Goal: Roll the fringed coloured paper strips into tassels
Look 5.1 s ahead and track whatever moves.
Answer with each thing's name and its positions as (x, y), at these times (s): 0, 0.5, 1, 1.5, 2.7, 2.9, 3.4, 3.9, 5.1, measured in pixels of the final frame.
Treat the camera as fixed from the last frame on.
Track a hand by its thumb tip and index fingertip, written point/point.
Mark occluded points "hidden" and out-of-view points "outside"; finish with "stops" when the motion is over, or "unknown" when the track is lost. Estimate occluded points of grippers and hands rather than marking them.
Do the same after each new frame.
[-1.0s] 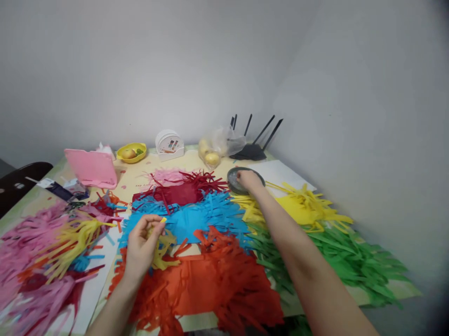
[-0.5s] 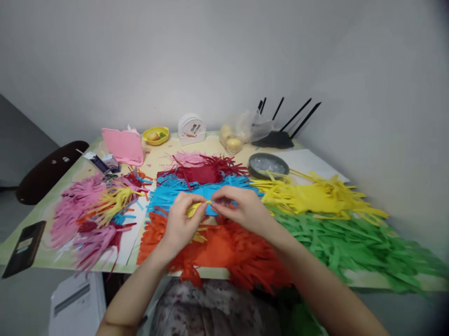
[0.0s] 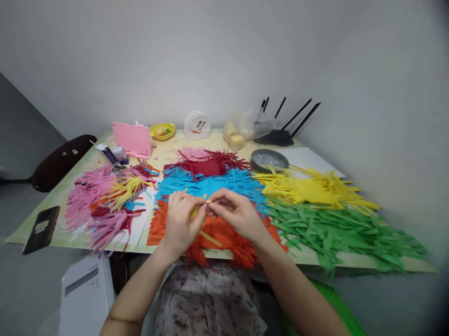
yellow fringed paper tassel: (197, 214) (207, 226) (206, 233) (201, 234) (110, 226) stops
green fringed paper strip: (337, 231) (337, 231) (337, 231) (337, 231) (337, 231) (337, 231) (337, 231) (350, 218) (347, 220)
left hand: (204, 205)/(206, 206) (205, 212)/(203, 213) (208, 217)/(204, 213) (194, 221)/(193, 223) (236, 208)/(237, 205) (365, 252)/(367, 254) (353, 241)/(343, 234) (353, 240)/(343, 231) (358, 236)/(347, 227)
right hand: (209, 205)/(209, 205) (205, 209)/(206, 208) (204, 213)/(206, 216) (197, 208)/(201, 215) (377, 245)/(362, 239) (368, 249)/(354, 238) (392, 244)/(375, 229) (368, 237)/(364, 240) (364, 233)/(364, 234)

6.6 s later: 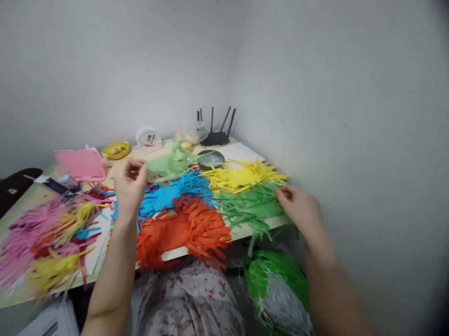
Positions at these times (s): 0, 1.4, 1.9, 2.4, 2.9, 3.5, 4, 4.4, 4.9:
green fringed paper strip: (168, 165) (172, 205) (172, 208) (166, 212) (170, 213) (172, 212) (170, 211) (173, 211) (174, 212)
left hand: (145, 168)/(142, 170) (127, 216)/(144, 201) (124, 222)/(137, 222) (119, 228)/(142, 230) (145, 222)/(140, 229) (134, 216)/(142, 218) (139, 216)/(134, 222) (143, 216)/(140, 219) (141, 218)/(146, 220)
right hand: (271, 190)/(270, 195) (179, 201)/(163, 194) (184, 205)/(161, 217) (152, 217)/(157, 218) (157, 218)/(160, 217) (167, 213)/(163, 214) (168, 212)/(167, 220) (169, 212)/(170, 213) (171, 212)/(166, 216)

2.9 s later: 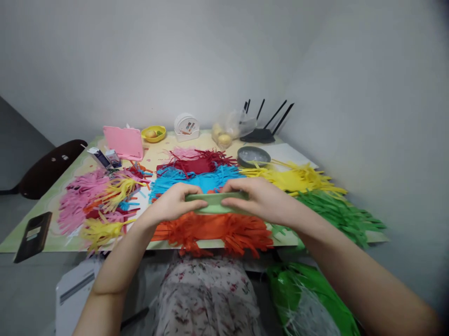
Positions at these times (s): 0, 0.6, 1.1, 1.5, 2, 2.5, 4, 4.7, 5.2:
green fringed paper strip: (214, 201) (218, 199) (216, 197) (217, 197) (219, 197) (217, 201) (211, 214) (206, 181) (186, 180)
left hand: (208, 204)/(200, 210) (197, 196)/(203, 199) (201, 197)/(194, 202) (202, 198)/(198, 200) (203, 199)/(206, 202) (205, 202)/(204, 204) (201, 214)/(212, 213) (199, 170)/(200, 170) (180, 162)/(181, 169)
right hand: (222, 202)/(223, 203) (236, 199)/(229, 199) (236, 199)/(233, 207) (231, 199)/(231, 201) (235, 199)/(230, 202) (231, 203)/(228, 205) (213, 217)/(209, 223) (208, 168)/(206, 168) unknown

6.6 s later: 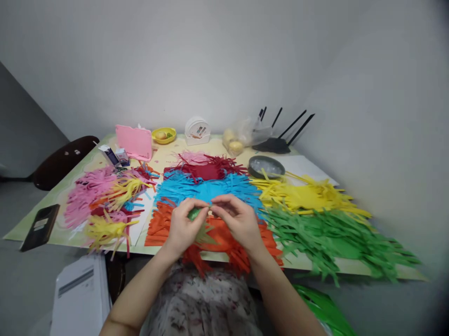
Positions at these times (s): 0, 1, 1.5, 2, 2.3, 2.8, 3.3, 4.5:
green fringed paper strip: (201, 224) (212, 227) (202, 227) (122, 182) (127, 187) stops
green fringed paper strip: (335, 240) (335, 240) (335, 240) (335, 240) (335, 240) (335, 240) (347, 226) (354, 224)
left hand: (207, 209)/(209, 210) (213, 217)/(213, 209) (204, 214)/(205, 212) (128, 178)/(133, 178) (143, 187)/(144, 188) (369, 266)/(371, 268) (344, 247)/(336, 237) (348, 210)/(347, 211)
right hand: (210, 208)/(210, 206) (216, 210)/(216, 215) (213, 207)/(213, 212) (221, 216)/(221, 208) (284, 227)/(284, 222) (362, 252)/(348, 242) (360, 241)/(357, 246) (334, 236)/(332, 229)

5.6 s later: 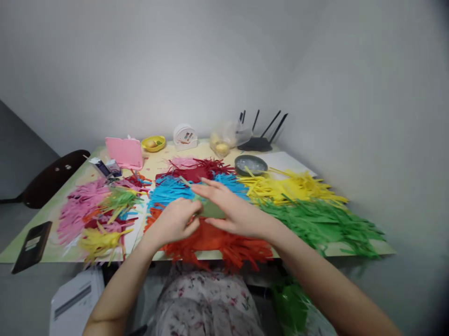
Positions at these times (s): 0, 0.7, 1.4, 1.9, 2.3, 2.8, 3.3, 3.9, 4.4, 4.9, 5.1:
green fringed paper strip: (209, 205) (211, 203) (212, 207) (215, 216) (220, 214) (216, 199) (208, 207) (212, 207) stops
left hand: (195, 218)/(198, 220) (192, 204)/(201, 205) (187, 203)/(192, 204) (205, 221)/(205, 218) (201, 211)/(197, 216) (182, 192)/(184, 195) (196, 205)/(190, 211) (189, 208)/(190, 212) (198, 209)/(198, 199) (195, 207)/(198, 207) (196, 208)/(197, 210)
right hand: (205, 216)/(189, 197) (210, 207)/(212, 204) (233, 202)/(233, 206) (237, 211)/(229, 226) (230, 210)/(217, 195) (228, 207)/(229, 201) (219, 206)/(224, 211) (229, 210)/(233, 216) (225, 209)/(224, 202) (229, 212)/(225, 210) (229, 212)/(225, 212)

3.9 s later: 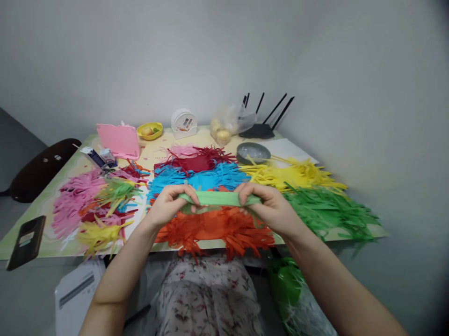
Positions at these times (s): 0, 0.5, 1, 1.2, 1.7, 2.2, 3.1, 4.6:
green fringed paper strip: (218, 199) (219, 199) (220, 202) (220, 200) (219, 202) (219, 203) (221, 218) (185, 177)
left hand: (195, 200)/(196, 205) (204, 201)/(203, 190) (202, 200)/(203, 199) (202, 200)/(203, 202) (206, 203)/(197, 205) (205, 203)/(206, 200) (211, 217)/(218, 208) (166, 159)/(166, 161)
right hand: (239, 202)/(244, 207) (234, 200)/(233, 193) (238, 203)/(233, 202) (239, 203)/(234, 203) (238, 205)/(232, 204) (236, 204)/(232, 204) (244, 219)/(229, 227) (243, 138)/(241, 139)

